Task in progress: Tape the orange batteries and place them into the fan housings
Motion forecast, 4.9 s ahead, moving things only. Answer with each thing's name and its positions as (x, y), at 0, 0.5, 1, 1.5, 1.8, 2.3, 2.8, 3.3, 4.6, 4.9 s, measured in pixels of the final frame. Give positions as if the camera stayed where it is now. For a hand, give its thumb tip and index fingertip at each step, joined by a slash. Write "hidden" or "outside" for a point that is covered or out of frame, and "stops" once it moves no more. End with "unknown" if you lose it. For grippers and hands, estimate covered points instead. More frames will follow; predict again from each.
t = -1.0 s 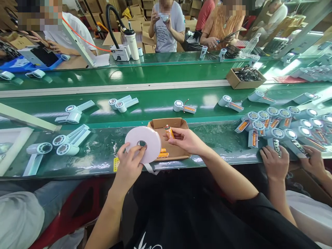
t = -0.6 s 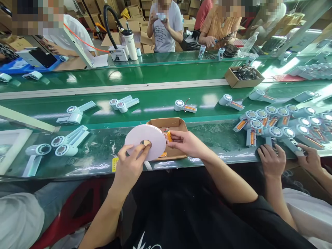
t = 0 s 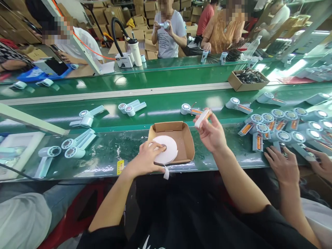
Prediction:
white foam tape roll: (163, 149) (162, 151) (162, 151) (162, 151) (162, 151) (162, 151) (162, 151) (162, 151) (136, 145) (139, 146)
orange battery: (203, 118) (221, 129) (183, 99) (178, 108) (181, 107) (184, 109) (186, 109) hidden (218, 112) (218, 112)
light blue fan housing: (135, 109) (142, 108) (172, 112) (173, 112) (174, 111) (180, 112) (180, 111) hidden (210, 111) (210, 111)
left hand: (163, 170)/(166, 150) (142, 112)/(144, 112) (163, 116)/(167, 118) (171, 116)/(170, 116) (174, 112)/(172, 110) (176, 119)/(177, 119) (182, 111)/(180, 110) (183, 109)/(183, 104) (145, 158)/(136, 147) (145, 160)/(139, 148)
right hand: (205, 117)/(207, 111) (217, 133)/(224, 133) (178, 110)/(178, 105) (176, 117)/(173, 112) (179, 116)/(176, 111) (182, 116)/(179, 112) (183, 117)/(180, 114) (180, 118)/(179, 116) (159, 147)/(161, 144) (160, 145)/(158, 139)

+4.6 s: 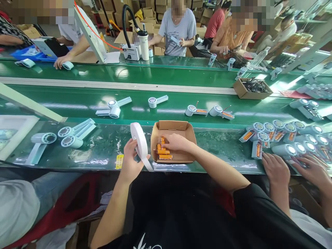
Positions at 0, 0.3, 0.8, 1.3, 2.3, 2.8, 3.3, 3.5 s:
white foam tape roll: (139, 140) (142, 142) (150, 141) (154, 142) (167, 146) stops
orange battery: (163, 140) (165, 136) (181, 130) (181, 134) (207, 116) (207, 127) (202, 107) (192, 105)
light blue fan housing: (157, 102) (157, 102) (157, 102) (157, 102) (157, 102) (157, 102) (189, 107) (188, 107)
left hand: (148, 154)/(139, 142) (147, 156)/(143, 143) (146, 154)/(151, 144) (144, 154)/(158, 144) (170, 163)/(173, 147) (176, 106)/(173, 101) (182, 112)/(180, 111) (183, 111)/(180, 110)
right hand: (162, 144)/(163, 141) (163, 142)/(161, 136) (181, 128)/(176, 121) (174, 145)/(174, 129) (208, 117)/(211, 105) (206, 127)/(204, 119) (198, 107)/(199, 104) (189, 107)/(188, 105)

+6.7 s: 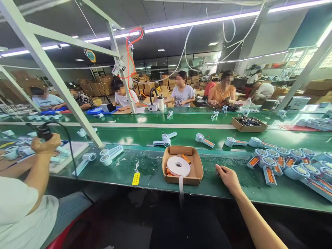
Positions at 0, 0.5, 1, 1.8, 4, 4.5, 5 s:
white foam tape roll: (178, 166) (178, 166) (178, 166) (178, 166) (178, 166) (178, 166) (180, 156)
pair of light blue fan housings: (165, 140) (167, 140) (172, 141) (145, 159) stops
black smartphone: hidden (132, 238) (136, 243) (138, 247) hidden hidden hidden
left hand: (56, 125)/(56, 141) (134, 211)/(137, 214) (133, 230)/(141, 227) (139, 234)/(143, 233) outside/(162, 247) (161, 201)/(163, 197) (176, 167)/(176, 158)
right hand: (214, 164)/(216, 174) (169, 143)/(168, 136) (175, 150)/(173, 144) (152, 168)/(146, 164) (215, 172)/(213, 172) (193, 158)/(192, 152) (200, 164)/(196, 153)

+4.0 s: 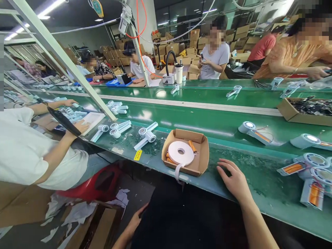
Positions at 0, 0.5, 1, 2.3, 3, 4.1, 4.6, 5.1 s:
white foam tape roll: (181, 152) (181, 152) (177, 142) (142, 165) hidden hidden hidden hidden
shallow cardboard tray: (186, 152) (185, 152) (187, 153) hidden hidden (112, 206) stops
cardboard carton of batteries: (99, 225) (99, 225) (99, 225) (99, 225) (89, 234) (88, 239) stops
left hand: (153, 213)/(154, 205) (151, 179)/(155, 175) (169, 154)/(172, 144) (126, 220)/(116, 203) (94, 238)/(96, 238) outside (105, 233)/(99, 231) (103, 234)/(99, 233)
right hand: (217, 165)/(214, 164) (194, 146)/(195, 139) (202, 153)/(201, 140) unknown

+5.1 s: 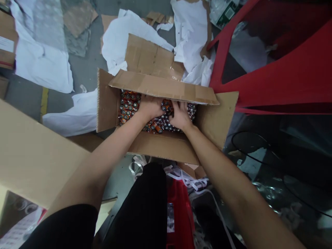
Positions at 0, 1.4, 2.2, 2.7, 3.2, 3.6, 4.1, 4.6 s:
handful of orange batteries: (166, 108) (167, 111) (199, 153) (200, 171) (206, 152) stops
left hand: (163, 110)/(163, 98) (162, 109)/(170, 99) (190, 150)/(201, 144) (201, 177)/(207, 173) unknown
right hand: (170, 116)/(171, 99) (166, 114)/(170, 100) (192, 162)/(204, 146) (202, 182)/(206, 174) (226, 174)/(228, 168) (158, 106)/(156, 103) (176, 105)/(173, 103) (171, 104)/(165, 102)

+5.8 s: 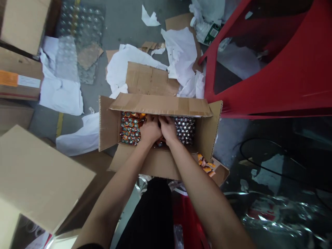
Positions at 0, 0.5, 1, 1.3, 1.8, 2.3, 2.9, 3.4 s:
handful of orange batteries: (158, 124) (162, 128) (231, 195) (214, 167) stops
left hand: (158, 126)/(157, 120) (163, 131)/(164, 118) (227, 209)/(240, 190) (218, 203)/(224, 203) (160, 140)/(159, 135) (167, 124)/(162, 124) (143, 133)/(135, 122) (151, 127)/(139, 118)

